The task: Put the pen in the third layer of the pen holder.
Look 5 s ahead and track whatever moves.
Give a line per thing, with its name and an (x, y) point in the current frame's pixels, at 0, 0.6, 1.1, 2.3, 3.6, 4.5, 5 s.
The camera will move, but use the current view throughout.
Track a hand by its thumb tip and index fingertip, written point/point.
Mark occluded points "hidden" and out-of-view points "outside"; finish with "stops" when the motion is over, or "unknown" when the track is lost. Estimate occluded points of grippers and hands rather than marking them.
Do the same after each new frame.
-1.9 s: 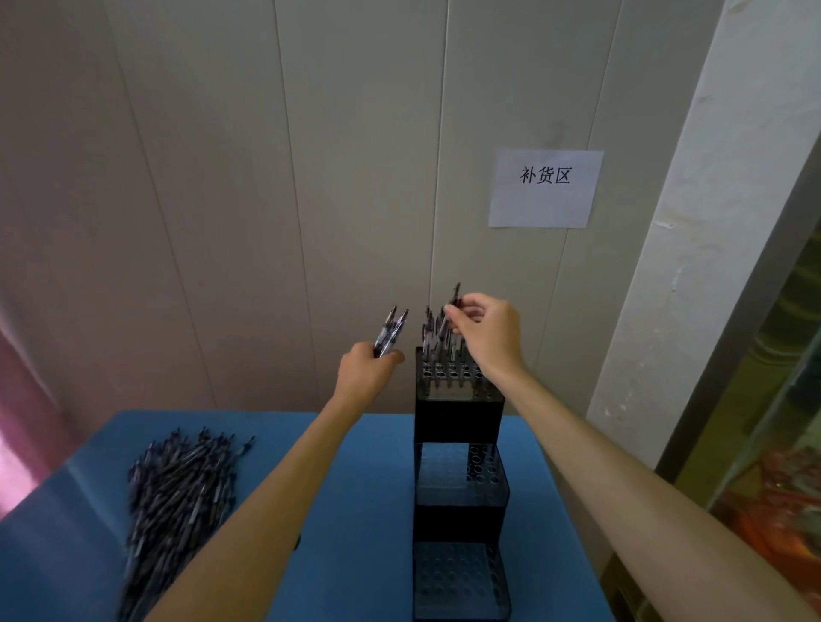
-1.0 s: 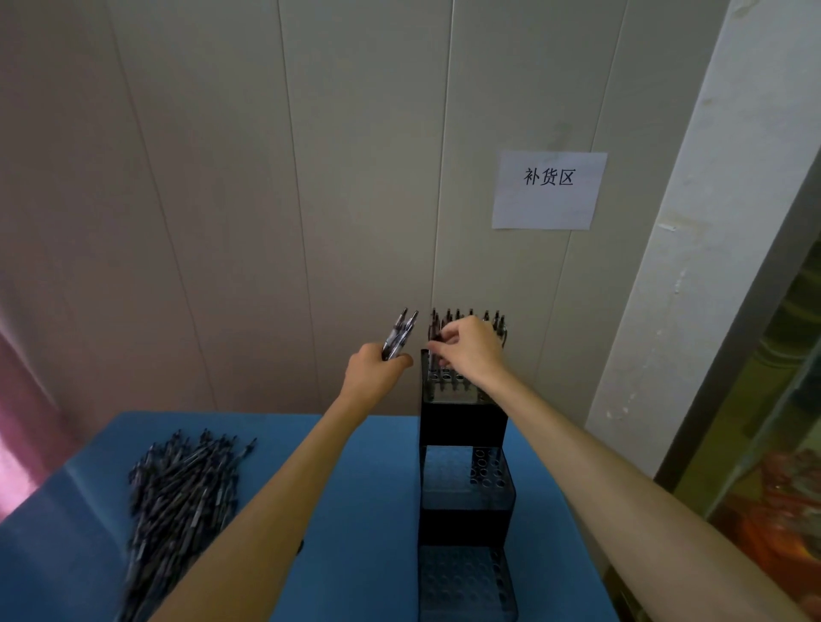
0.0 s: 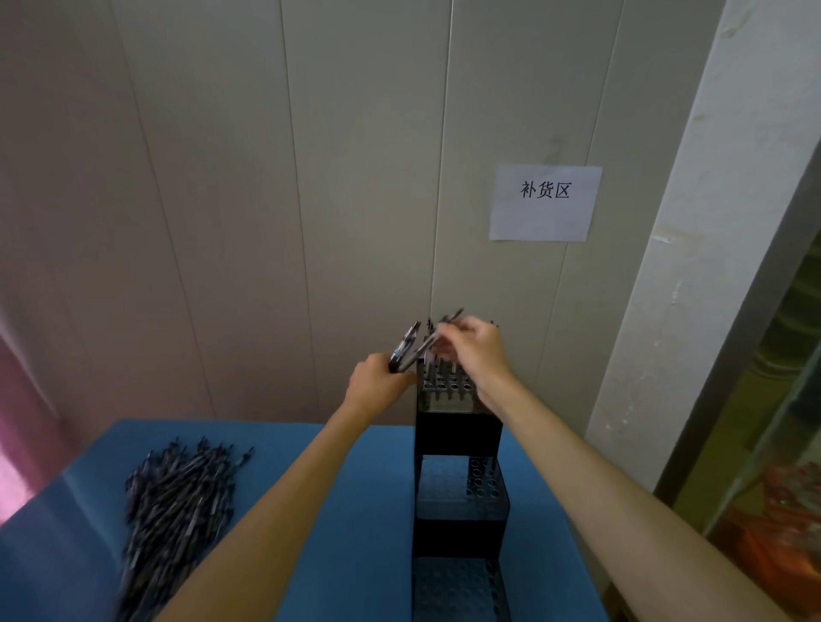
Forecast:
black gel pen: (432, 340) (446, 338) (435, 362) hidden hidden hidden hidden
black gel pen: hidden hidden hidden (407, 343) (442, 330) (468, 340) (467, 367)
left hand: (409, 378)/(400, 382) (401, 368)/(388, 373) (404, 371)/(391, 375) (407, 364)/(392, 370) (421, 367)/(408, 378) (411, 369)/(406, 363) (405, 376)/(402, 373)
right hand: (439, 328)/(437, 332) (448, 330)/(450, 328) (437, 353)/(445, 366) (462, 326)/(463, 325) (456, 323)/(452, 322) (470, 333)/(471, 333) (467, 359)/(473, 368)

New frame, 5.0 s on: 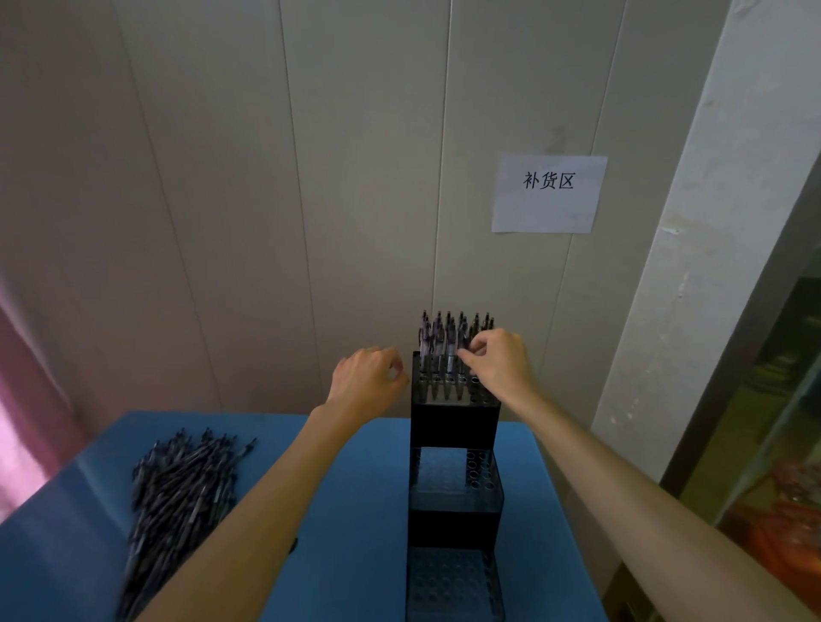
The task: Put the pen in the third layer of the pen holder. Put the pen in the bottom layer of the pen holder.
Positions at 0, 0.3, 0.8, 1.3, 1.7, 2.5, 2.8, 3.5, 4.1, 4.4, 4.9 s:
handful of black pens: hidden hidden hidden hidden hidden hidden hidden (117, 473) (119, 470) (117, 460) (134, 465)
left hand: (399, 368)/(397, 365) (400, 375)/(396, 369) (333, 427)/(329, 405) (141, 506)/(143, 483) outside (52, 514)/(42, 526) (102, 492)/(74, 509) (126, 476)/(106, 490) (125, 470)/(107, 476) (121, 465)/(116, 477) (161, 480)/(122, 481)
right hand: (461, 352)/(467, 360) (460, 365)/(462, 372) (369, 421)/(369, 424) (225, 474)/(227, 470) (120, 530)/(125, 529) (128, 502)/(134, 499) (149, 494)/(151, 492) (177, 478)/(176, 477) (183, 480)/(181, 478) (186, 479)/(182, 478) (187, 488)/(184, 489)

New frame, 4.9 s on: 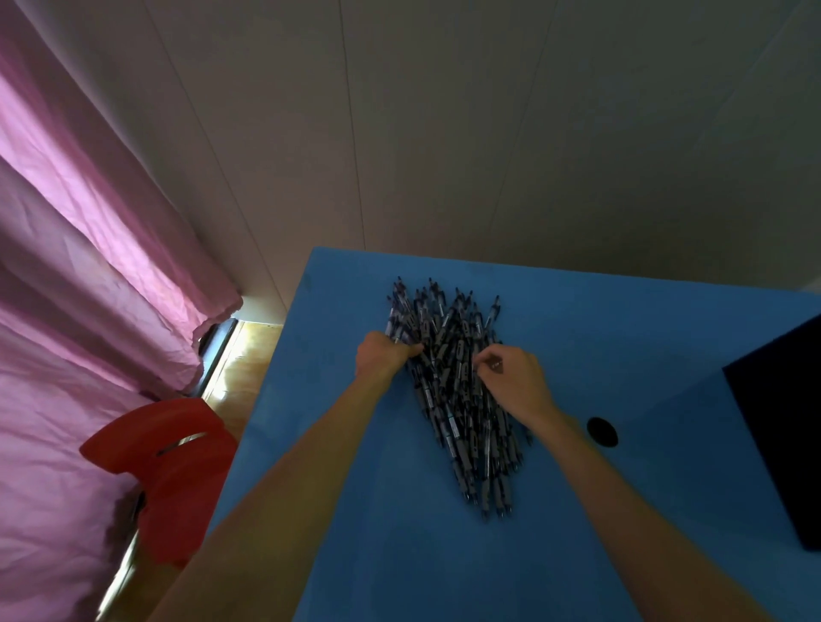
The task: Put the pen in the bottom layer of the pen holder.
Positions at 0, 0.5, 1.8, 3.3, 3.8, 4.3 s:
handful of black pens: (391, 328) (390, 333) (354, 350) (338, 357) (327, 353) (337, 341)
left hand: (424, 346)/(389, 348) (414, 341)/(391, 358) (367, 354)/(351, 354) (349, 347)/(335, 377) (343, 338)/(332, 371) (349, 354)/(349, 368)
right hand: (479, 364)/(472, 364) (483, 365)/(476, 366) (442, 377)/(434, 375) (435, 374)/(426, 371) stops

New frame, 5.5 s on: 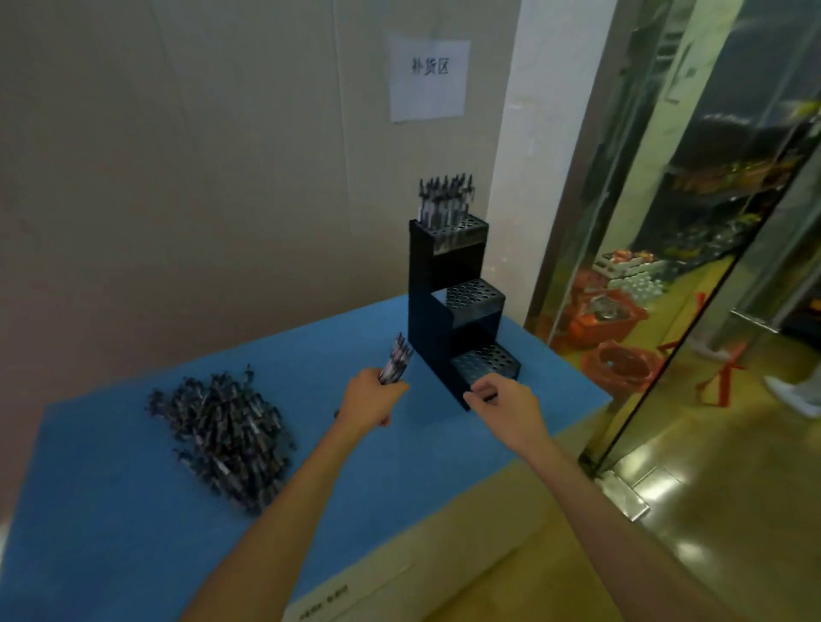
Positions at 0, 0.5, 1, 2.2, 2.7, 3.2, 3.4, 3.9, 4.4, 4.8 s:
handful of black pens: (395, 362) (489, 332) (489, 277) (450, 218) (435, 212) (435, 212) (434, 212) (450, 203) (441, 205) (436, 199)
black gel pen: hidden hidden hidden (490, 188) (473, 182) (464, 209) (466, 211) hidden hidden hidden
black gel pen: hidden hidden hidden hidden hidden hidden hidden hidden (467, 185) (481, 171)
left hand: (402, 387)/(387, 394) (501, 356)/(488, 363) (503, 300)/(489, 302) (466, 241)/(463, 245) (449, 230)/(440, 239) (447, 233)/(443, 239) (447, 233)/(444, 239) (462, 218)/(460, 227) (452, 225)/(447, 232) (444, 219)/(440, 224)
right hand: (467, 394)/(471, 394) (559, 355)/(561, 356) (519, 290)/(513, 290) (498, 176)/(495, 179) (473, 172)/(472, 174) (460, 200)/(464, 202) (461, 199)/(467, 204) (467, 206)/(460, 206) (476, 173)/(471, 178) (483, 161)/(481, 162)

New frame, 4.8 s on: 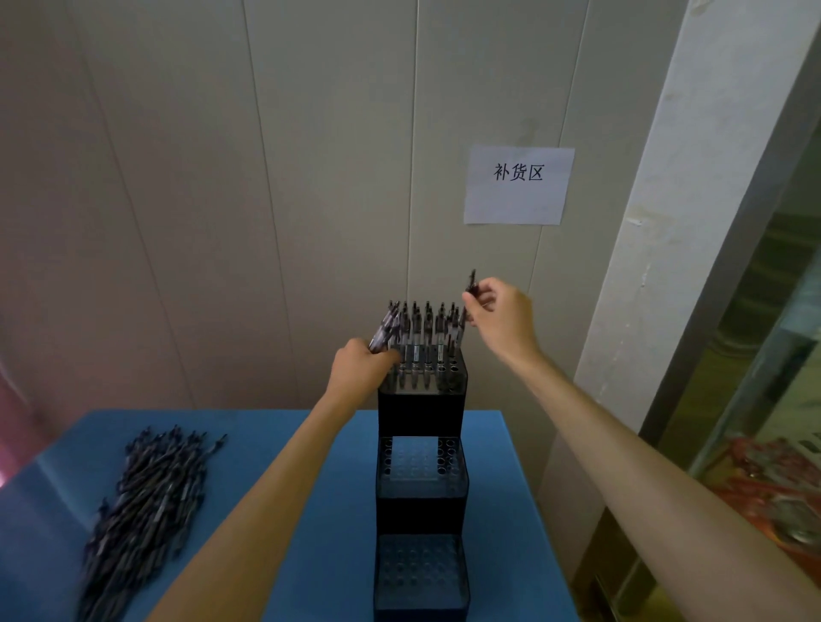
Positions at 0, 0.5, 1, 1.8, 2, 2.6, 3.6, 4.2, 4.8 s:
handful of black pens: (385, 331) (383, 335) (390, 340) (349, 345) (349, 342) (352, 343) hidden hidden hidden
black gel pen: (464, 308) (453, 344) hidden hidden hidden hidden hidden hidden hidden
black gel pen: hidden hidden hidden (406, 318) (401, 321) (387, 351) hidden hidden hidden
black gel pen: hidden hidden hidden hidden hidden hidden (420, 312) (401, 347) hidden
black gel pen: hidden hidden hidden hidden hidden hidden (360, 341) (358, 344) (379, 343)
left hand: (393, 357)/(378, 363) (392, 359)/(383, 367) (401, 367)/(387, 379) (356, 370)/(338, 377) (354, 365)/(334, 374) (356, 366)/(338, 373) (358, 366)/(342, 368) (347, 363)/(337, 369) (378, 349)/(360, 371)
right hand: (467, 296)/(468, 296) (452, 330)/(457, 332) (423, 343)/(420, 343) (407, 311)/(409, 308) (400, 314)/(404, 307) (384, 344)/(390, 349) (427, 303)/(426, 310) (399, 338)/(402, 342) (385, 347)/(384, 341)

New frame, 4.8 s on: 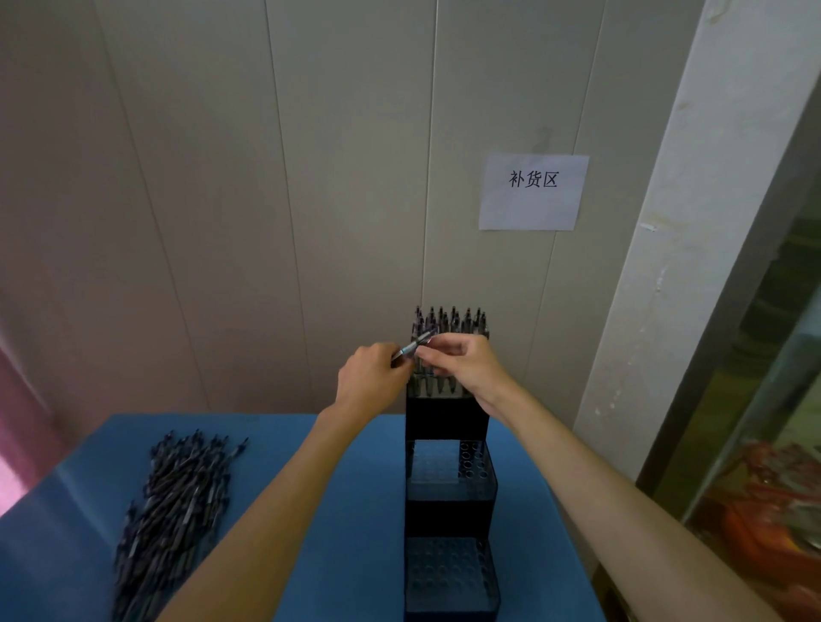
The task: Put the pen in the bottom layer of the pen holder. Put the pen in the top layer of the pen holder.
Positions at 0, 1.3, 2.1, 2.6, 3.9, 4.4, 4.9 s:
black gel pen: (410, 348) (448, 354) hidden hidden hidden hidden hidden
left hand: (409, 353)/(392, 375) (399, 366)/(393, 366) (374, 411)/(365, 387) (182, 532)/(174, 505) outside/(6, 600) (72, 546)/(43, 563) (130, 517)/(105, 532)
right hand: (418, 352)/(416, 346) (443, 346)/(446, 347) (405, 417)/(403, 411) (264, 509)/(265, 493) (103, 578)/(113, 570) (147, 544)/(146, 543) (173, 527)/(169, 527)

